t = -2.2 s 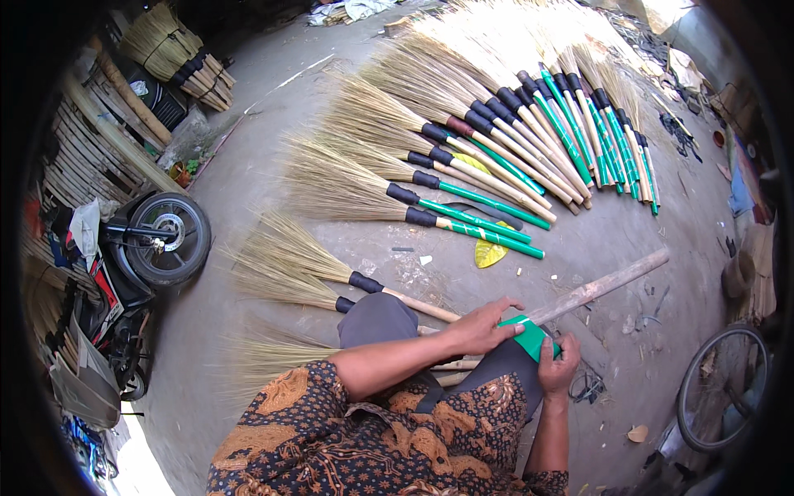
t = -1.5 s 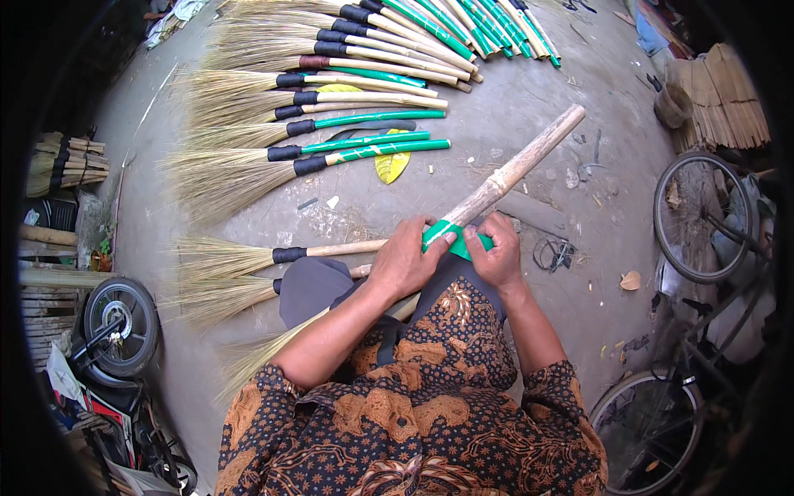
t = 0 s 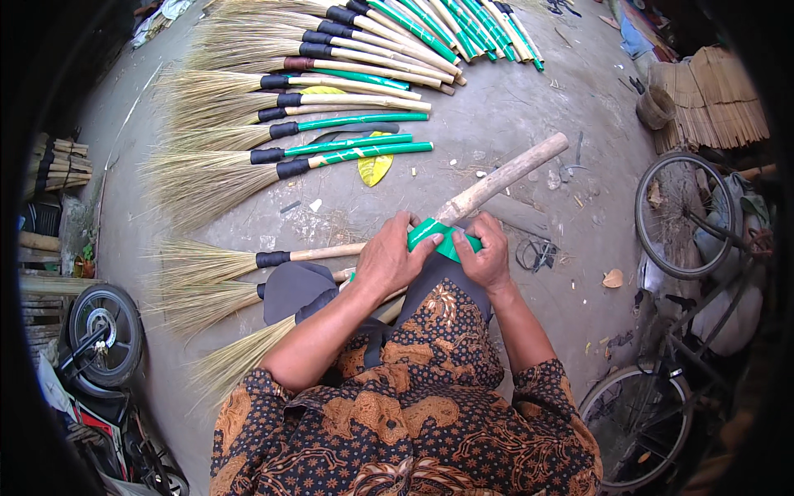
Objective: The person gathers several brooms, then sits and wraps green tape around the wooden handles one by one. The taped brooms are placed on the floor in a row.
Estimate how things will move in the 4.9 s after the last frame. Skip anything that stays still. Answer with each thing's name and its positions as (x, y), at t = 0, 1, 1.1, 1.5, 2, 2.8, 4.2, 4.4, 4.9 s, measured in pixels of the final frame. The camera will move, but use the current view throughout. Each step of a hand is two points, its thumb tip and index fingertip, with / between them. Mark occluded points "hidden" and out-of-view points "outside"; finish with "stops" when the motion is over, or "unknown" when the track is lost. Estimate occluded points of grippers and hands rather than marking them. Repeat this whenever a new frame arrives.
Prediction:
straw broom with pale handle and green wrapping: (423, 234) (451, 244) (452, 241) (460, 247) (457, 245) (480, 244) (452, 272) (500, 244) (508, 250)
green tape roll: (468, 244) (500, 246) (499, 247) (509, 252) (517, 252) (538, 256) stops
left hand: (433, 233)/(411, 224) (457, 231)/(446, 257) (462, 231)/(439, 238) (466, 239)/(443, 245) (473, 250)/(452, 239) (491, 241)/(475, 247) (513, 237)/(499, 257) (514, 247)/(494, 235) (518, 258)/(498, 239)
right hand: (452, 235)/(468, 241) (487, 230)/(504, 243) (487, 233)/(503, 247) (499, 238)/(512, 253) (507, 239)/(517, 252) (528, 238)/(536, 253) (545, 241)/(549, 257) stops

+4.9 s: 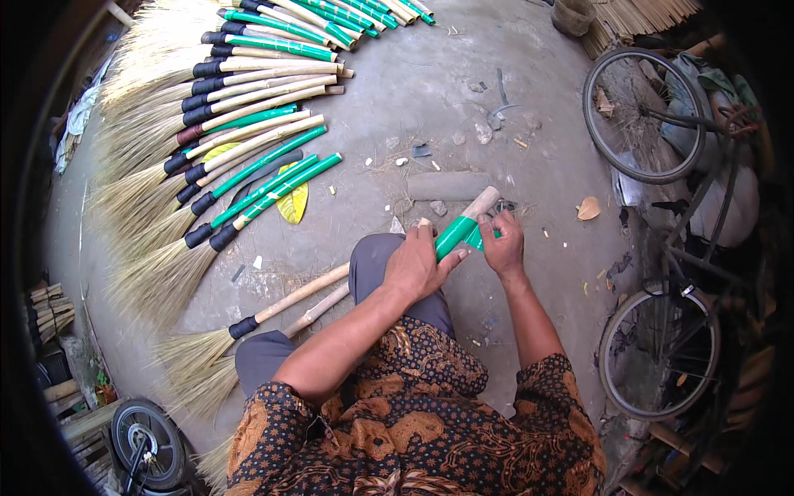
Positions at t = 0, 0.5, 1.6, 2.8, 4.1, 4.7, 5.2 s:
straw broom with pale handle and green wrapping: (444, 243) (395, 297) (431, 229) (295, 472) (95, 279) (190, 221) (213, 215)
green tape roll: (489, 233) (495, 231) (488, 230) (437, 311) (393, 275) (423, 279) (418, 278)
left hand: (456, 251)/(429, 235) (451, 244)/(439, 250) (439, 232)/(428, 223) outside/(298, 416) (405, 107)/(397, 84) (329, 181)/(332, 165) (317, 262)/(310, 269)
right hand: (480, 220)/(492, 234) (479, 217)/(493, 230) (475, 213)/(489, 226) (418, 396)/(459, 371) (384, 280)/(393, 273) (423, 288)/(437, 292) (417, 288)/(428, 287)

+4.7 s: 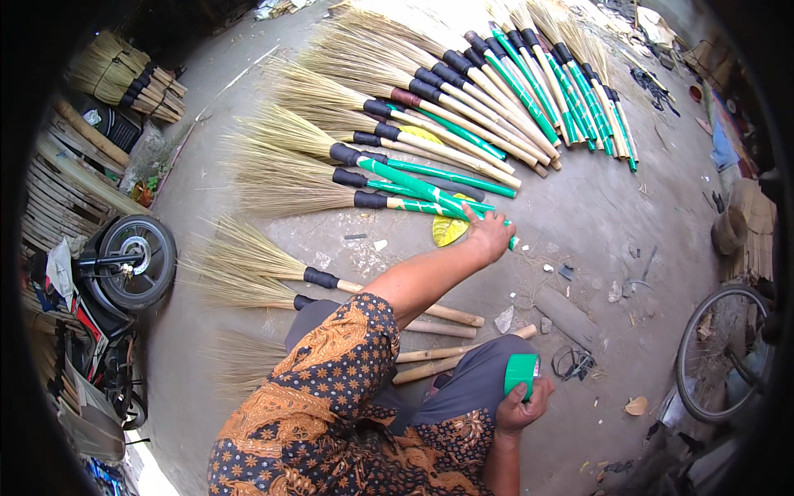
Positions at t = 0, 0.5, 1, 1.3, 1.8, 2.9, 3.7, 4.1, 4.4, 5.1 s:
straw broom with pale handle and green wrapping: (370, 165) (385, 177) stops
green tape roll: (522, 374) (520, 371) (507, 361) (499, 352) (499, 343) (507, 370) (537, 393) (534, 396) (534, 396) (523, 363)
straw broom with tan wooden handle: (416, 373) (416, 373) (410, 373) (395, 345) (288, 206) (504, 346) (461, 369) (479, 370) (475, 368) (486, 357)
left hand: (499, 240)/(509, 230) (428, 287)/(416, 287) (398, 395)/(390, 383) (394, 361)/(393, 350) (301, 188)/(294, 182) (486, 361)/(488, 355) (458, 342)/(451, 328) (468, 376)/(484, 334) (457, 374)/(467, 341) (481, 346)/(473, 348)
right hand: (520, 381)/(520, 390) (517, 378)/(518, 382) (502, 367)/(507, 374) (491, 359)/(498, 363) (493, 350)/(500, 351) (494, 386)/(503, 371) (526, 384)/(537, 393) (525, 385)/(534, 394) (524, 386)/(532, 394) (512, 355)/(522, 360)

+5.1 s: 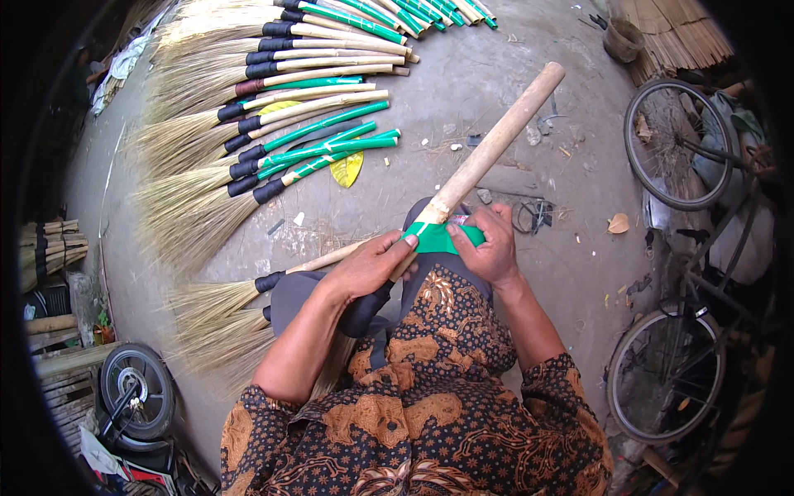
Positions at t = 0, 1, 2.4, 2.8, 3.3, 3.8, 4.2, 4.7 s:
green tape roll: (465, 233) (461, 229) (471, 296) (548, 400) (590, 387) (605, 336) (520, 186) hidden
straw broom with tan wooden handle: (411, 242) (397, 230) (232, 361) (214, 346) (227, 229) (190, 263) (306, 191) (327, 241)
left hand: (418, 241)/(416, 249) (416, 227)/(403, 223) (268, 444)/(236, 285) outside/(218, 432) outside/(207, 404) (76, 224)/(153, 126) (366, 132)/(359, 134) (351, 240)/(340, 242)
right hand: (450, 232)/(464, 231) (440, 224)/(458, 228) (390, 406)/(478, 373) (495, 473)/(496, 458) (466, 461)/(484, 435) (524, 440)/(535, 404) (514, 201)/(526, 203) (496, 322)/(500, 318)

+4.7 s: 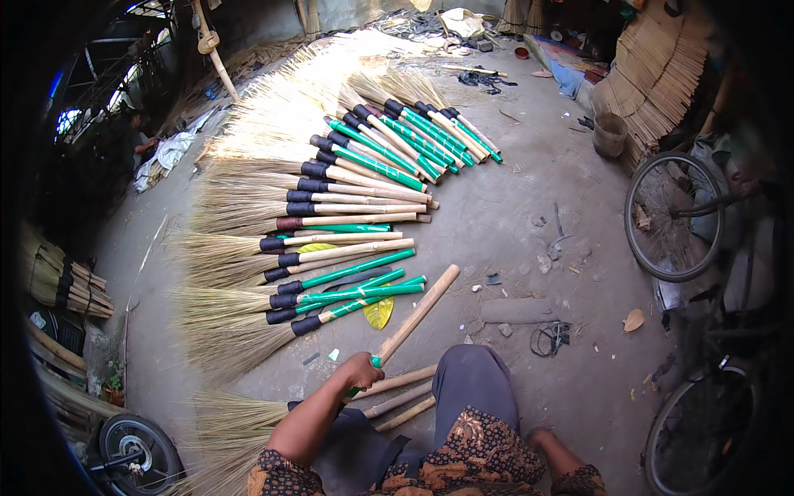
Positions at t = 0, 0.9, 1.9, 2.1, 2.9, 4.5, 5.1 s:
straw broom with tan wooden handle: (362, 376) (357, 395) (352, 388) (352, 388) (352, 388) hidden hidden
left hand: (384, 376)/(374, 377) (388, 380)/(384, 377) (384, 417)/(380, 427) (352, 414)/(344, 421) outside unknown
right hand: (524, 441)/(527, 437) (525, 278)/(522, 256) (451, 490)/(456, 482) outside unknown

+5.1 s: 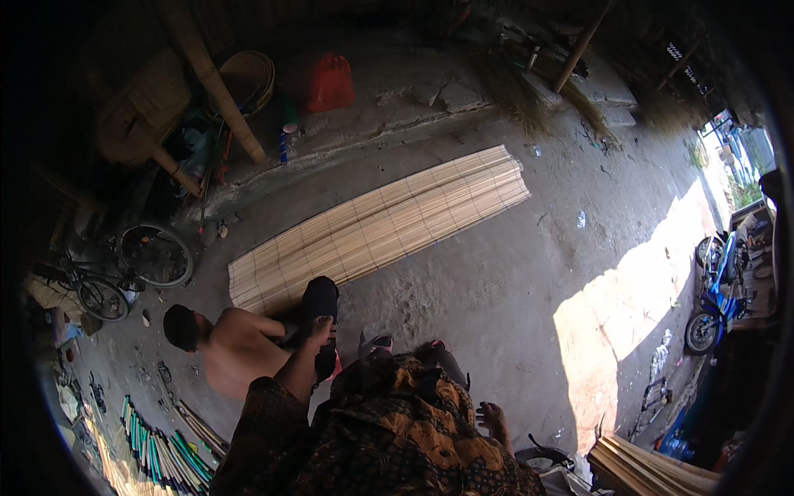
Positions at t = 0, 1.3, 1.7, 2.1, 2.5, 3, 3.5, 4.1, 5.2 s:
stack of green tape rolls: hidden (289, 113) (289, 113) (289, 113) (289, 113) (294, 123) (291, 124) (265, 70) (266, 62)
left hand: (331, 317)/(331, 321) (327, 313)/(332, 320) (346, 268)/(355, 276) (187, 98)/(164, 102) (191, 73)/(164, 85) (182, 104)/(164, 105) (197, 93)/(182, 89) (286, 70)/(246, 76) (288, 50)/(251, 70)
right hand: (485, 402)/(481, 404) (412, 156)/(415, 162) (338, 97)/(342, 92) (312, 106)/(312, 100) (301, 104)/(303, 94) (291, 113)/(294, 104) (289, 116)/(288, 114) (272, 57)/(265, 58) (266, 41)/(263, 39)

